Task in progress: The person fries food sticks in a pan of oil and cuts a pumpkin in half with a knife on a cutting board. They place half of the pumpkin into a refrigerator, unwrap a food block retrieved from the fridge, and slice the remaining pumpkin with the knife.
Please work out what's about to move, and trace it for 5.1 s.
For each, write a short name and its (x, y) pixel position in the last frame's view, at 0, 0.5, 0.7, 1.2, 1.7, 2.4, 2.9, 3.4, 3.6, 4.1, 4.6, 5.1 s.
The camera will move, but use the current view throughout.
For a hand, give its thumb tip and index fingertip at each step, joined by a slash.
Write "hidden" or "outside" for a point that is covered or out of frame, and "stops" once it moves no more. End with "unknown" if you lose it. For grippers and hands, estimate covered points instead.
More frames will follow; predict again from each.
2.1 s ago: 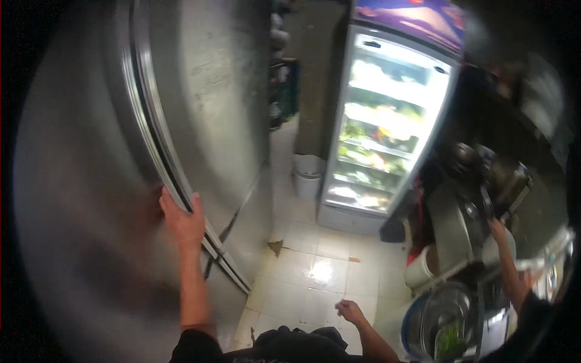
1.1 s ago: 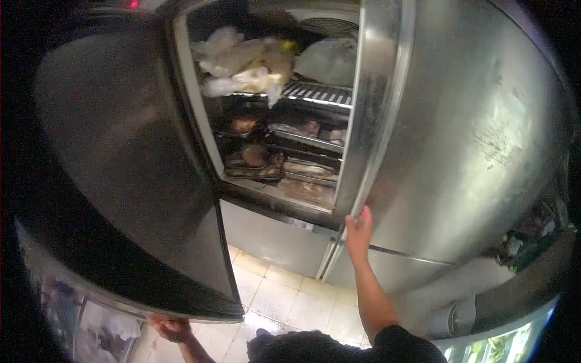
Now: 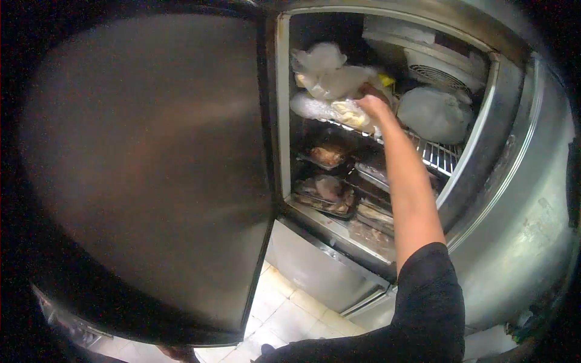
stainless steel refrigerator door: (154, 172) (164, 175) (168, 182) (168, 180) (174, 178) (348, 124) (348, 124) (348, 124) (348, 124) hidden hidden hidden
yellow food block: (386, 81) (386, 81) (386, 81) (385, 83) (398, 93) (408, 310) (284, 290) (211, 268) (207, 260) (172, 227) (152, 195) (140, 171)
clear plastic wrapper with yellow food: hidden hidden hidden hidden (396, 128) (407, 327) (290, 305) (215, 281) (212, 275) (178, 237) (152, 203) (139, 179)
left hand: (165, 332)/(157, 321) (204, 351)/(196, 333) (198, 353)/(196, 333) (203, 356)/(187, 327) (216, 351)/(202, 331) (412, 339)/(409, 306) (281, 298)/(272, 290) (198, 272)/(201, 275) (198, 261)/(198, 262) (166, 230)/(164, 232) (145, 203)/(145, 203) (136, 174)/(138, 177)
right hand: (355, 103)/(363, 100) (349, 94)/(358, 88) (349, 99)/(356, 92) (369, 86)/(371, 84) (425, 109)/(417, 100) (423, 314)/(416, 300) (283, 296)/(284, 288) (207, 276)/(208, 273) (202, 265)/(203, 263) (172, 233)/(173, 231) (149, 194)/(149, 193) (140, 175)/(139, 170)

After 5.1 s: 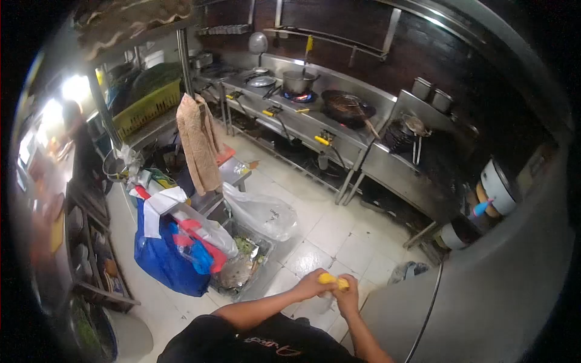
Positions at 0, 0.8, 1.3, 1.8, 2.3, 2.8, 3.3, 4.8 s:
yellow food block: (341, 283) (349, 169) (322, 130) (291, 113) (270, 108) (275, 84) hidden hidden
clear plastic wrapper with yellow food: (322, 290) (336, 170) (312, 141) (285, 118) (266, 110) (250, 94) (245, 108) (249, 161)
left hand: (331, 280)/(330, 278) (339, 167)/(338, 167) (313, 137)/(311, 140) (287, 115)/(286, 118) (265, 108)/(265, 110) (244, 92)/(246, 93) (241, 105)/(243, 108) (256, 155)/(257, 163)
right hand: (334, 287)/(344, 277) (347, 169)/(345, 167) (326, 127)/(320, 126) (294, 112)/(291, 111) (273, 105)/(267, 108) (277, 82)/(275, 83) (294, 78)/(294, 73) (250, 84)/(247, 81)

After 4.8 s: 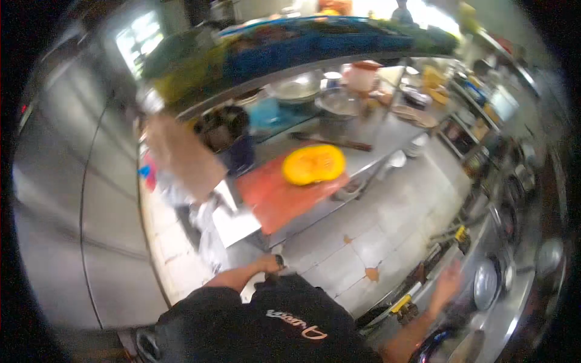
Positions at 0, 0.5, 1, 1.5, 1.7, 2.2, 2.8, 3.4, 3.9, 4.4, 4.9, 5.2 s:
clear plastic wrapper with yellow food: (277, 257) (195, 259) (201, 221) hidden hidden hidden hidden hidden hidden hidden hidden hidden
pumpkin half: (313, 164) (313, 164) (313, 164) (313, 164) (313, 164) (313, 164) (313, 163) (316, 166) (316, 163) (290, 181) (289, 184) (257, 176)
left hand: (283, 268)/(274, 267) (196, 265)/(195, 265) (205, 235)/(207, 230) (207, 254)/(200, 260) (222, 280)/(221, 282) (301, 246)/(292, 240) (289, 152)/(290, 158) (286, 202)/(291, 206) (349, 267)/(354, 277) (293, 261)/(296, 259) (262, 203)/(267, 192) (255, 204)/(247, 199)
right hand: (446, 271)/(456, 263) (324, 272)/(328, 263) (312, 273)/(317, 270) (318, 286)/(321, 283) (338, 276)/(341, 274) (379, 249)/(379, 246) (356, 157)/(351, 160) (334, 144)/(326, 146) (331, 149)/(321, 156) (309, 160)/(303, 170) (309, 169)/(297, 175) (289, 164)/(271, 171)

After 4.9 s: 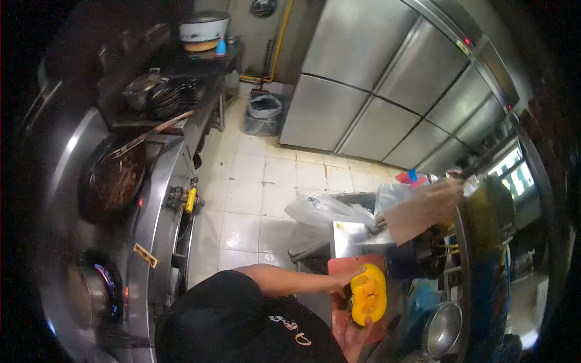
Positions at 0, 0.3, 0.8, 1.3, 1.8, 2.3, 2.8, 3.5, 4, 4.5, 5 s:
pumpkin half: (368, 295) (389, 268) (388, 181) (381, 186) (371, 292) (376, 304) (374, 302) (363, 304) (357, 290) (362, 294) (358, 309)
large knife with red-brown handle: (381, 348) (381, 348) (381, 348) (381, 348) (381, 348) (381, 348) (381, 348) (381, 348) (381, 348) (376, 352) (364, 334)
left hand: (365, 266)/(367, 275) (371, 257)/(372, 255) (349, 192)/(367, 164) (344, 167)/(348, 162) (393, 212)/(393, 196) (389, 216)/(391, 215) (383, 217)/(389, 200) (390, 282)/(383, 286) (344, 294)/(370, 278) (359, 307)/(380, 289) (357, 315)/(380, 306)
right hand: (372, 318)/(368, 306) (387, 300)/(385, 284) (384, 213)/(375, 190) (377, 227)/(376, 203) (360, 317)/(365, 308) (380, 334)/(389, 338) (385, 317)/(400, 319) (380, 327)/(381, 327) (361, 329)/(373, 317) outside (334, 345)/(342, 345)

